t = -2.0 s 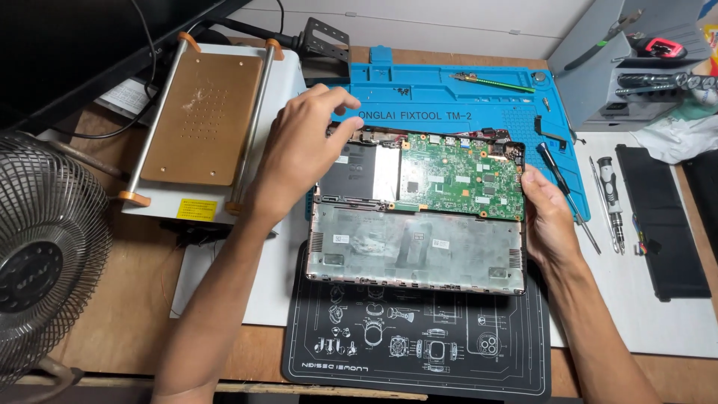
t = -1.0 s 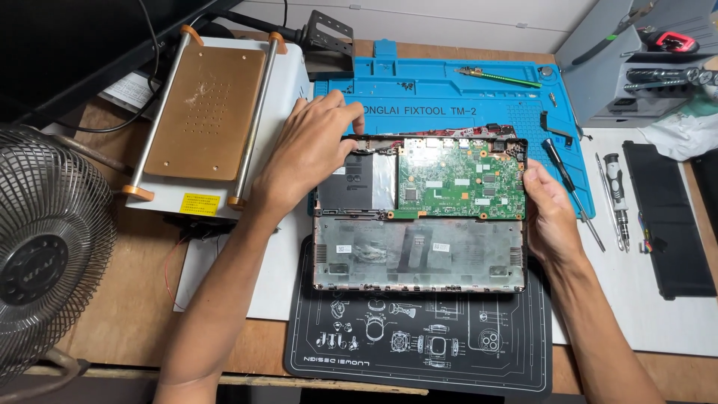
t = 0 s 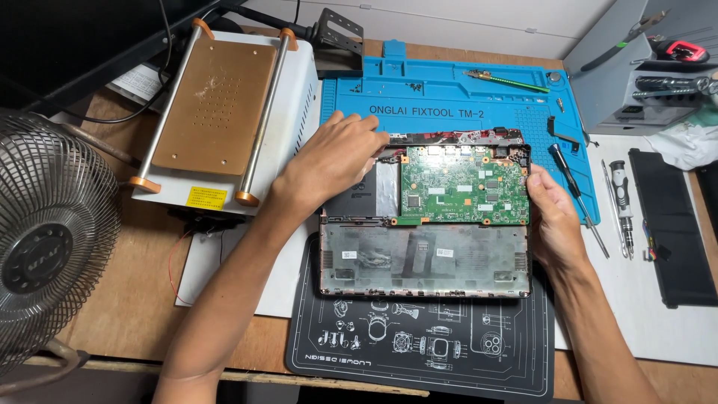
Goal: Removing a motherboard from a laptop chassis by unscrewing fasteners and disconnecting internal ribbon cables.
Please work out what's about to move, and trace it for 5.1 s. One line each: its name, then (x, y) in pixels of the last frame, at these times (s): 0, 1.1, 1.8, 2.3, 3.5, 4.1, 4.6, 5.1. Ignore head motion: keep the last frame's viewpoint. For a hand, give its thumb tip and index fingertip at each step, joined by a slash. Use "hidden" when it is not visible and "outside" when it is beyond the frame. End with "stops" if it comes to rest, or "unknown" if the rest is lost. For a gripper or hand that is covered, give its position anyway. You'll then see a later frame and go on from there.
open laptop chassis with green motherboard: (425, 220) (439, 221) (444, 217) stops
left hand: (369, 158)/(372, 160) (382, 154)/(398, 143) (371, 145)/(397, 140) (361, 134)/(392, 135) (387, 136)/(390, 129) (392, 137)/(397, 144) (397, 137)/(403, 137) (388, 143)/(405, 134)
right hand: (539, 180)/(522, 165) (540, 182)/(538, 168) (546, 175)/(539, 167) (536, 174)/(558, 168) (539, 175)/(556, 167) (540, 173)/(531, 158) stops

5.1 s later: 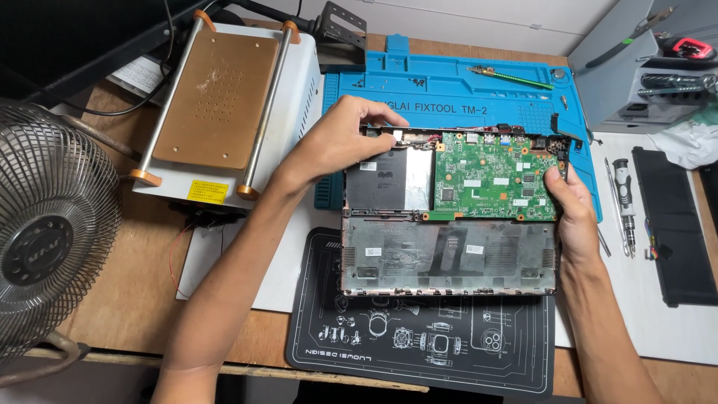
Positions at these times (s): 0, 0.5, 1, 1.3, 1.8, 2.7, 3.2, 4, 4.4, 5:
open laptop chassis with green motherboard: (450, 213) (449, 214) (448, 214) (449, 214) (448, 215) (450, 215) (449, 216) (450, 216) (449, 217) (471, 175)
left hand: (391, 138)/(409, 129) (395, 140)/(405, 134) (396, 141)/(402, 138) (400, 140)/(404, 137) (397, 138)/(399, 141) (400, 141)/(407, 133) (396, 145)/(409, 133) (398, 149)/(430, 144) (408, 149)/(424, 144) (407, 108)/(399, 73)
right hand: (548, 170)/(539, 156) (547, 170)/(539, 155) (546, 171)/(540, 157) (546, 170)/(538, 152) (546, 171)/(539, 156) (550, 169)/(544, 156) (552, 172)/(554, 151) (549, 171)/(548, 162) (549, 171)/(546, 163) (574, 160)/(558, 153)

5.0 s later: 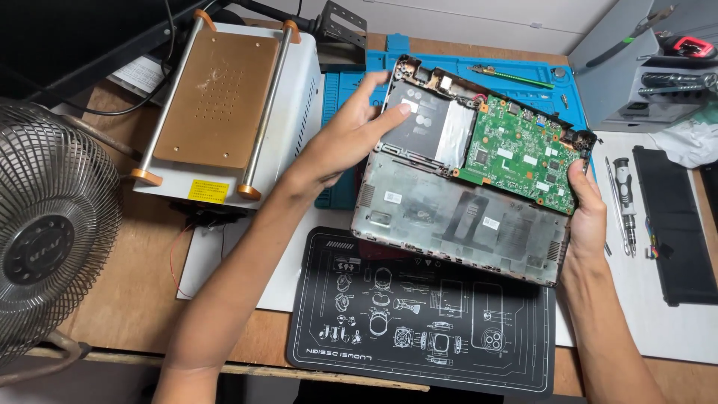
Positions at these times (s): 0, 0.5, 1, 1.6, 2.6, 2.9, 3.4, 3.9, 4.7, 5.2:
open laptop chassis with green motherboard: (471, 174) (471, 170) (473, 170) (470, 170) (459, 185) stops
flat black laptop battery: (673, 223) (673, 223) (673, 223) (673, 223) (673, 223) (673, 223) (673, 223) (673, 216) (679, 231) (693, 247)
left hand: (407, 107)/(398, 72) (409, 91)/(403, 96) (418, 91)/(411, 100) (391, 87)/(396, 87) (401, 145)/(379, 92) (396, 153)/(386, 105) (486, 202)/(500, 164) (615, 261)/(647, 231) (654, 240)/(686, 222) (665, 238)/(687, 236)
right hand: (574, 159)/(558, 152) (578, 159)/(558, 148) (602, 156)/(560, 141) (604, 155)/(559, 140) (545, 171)/(568, 147) (538, 172)/(564, 150) (644, 198)/(670, 185) (650, 224)/(699, 213) (659, 246)/outside (698, 262)/outside

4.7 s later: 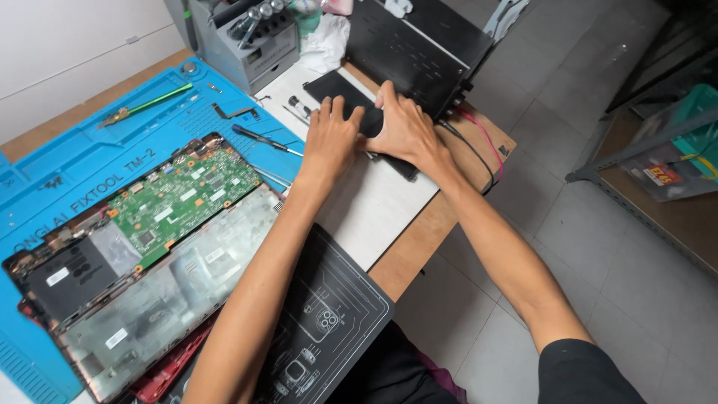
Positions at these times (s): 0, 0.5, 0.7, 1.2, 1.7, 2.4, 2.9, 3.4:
flat black laptop battery: (361, 121) (376, 125) (372, 121) (257, 142) (126, 251) (185, 274) stops
left hand: (358, 138)/(360, 111) (365, 128)/(372, 117) (358, 121)/(370, 114) (198, 168)/(217, 151) (34, 332)/outside (74, 351)/(68, 349) (50, 362)/(42, 351) (83, 351)/(64, 333)
right hand: (357, 144)/(379, 105) (373, 141)/(399, 110) (377, 136)/(399, 110) (323, 131)/(313, 117) (205, 178)/(201, 150) (224, 210)/(223, 195) (226, 222)/(228, 202) (226, 194)/(223, 185)

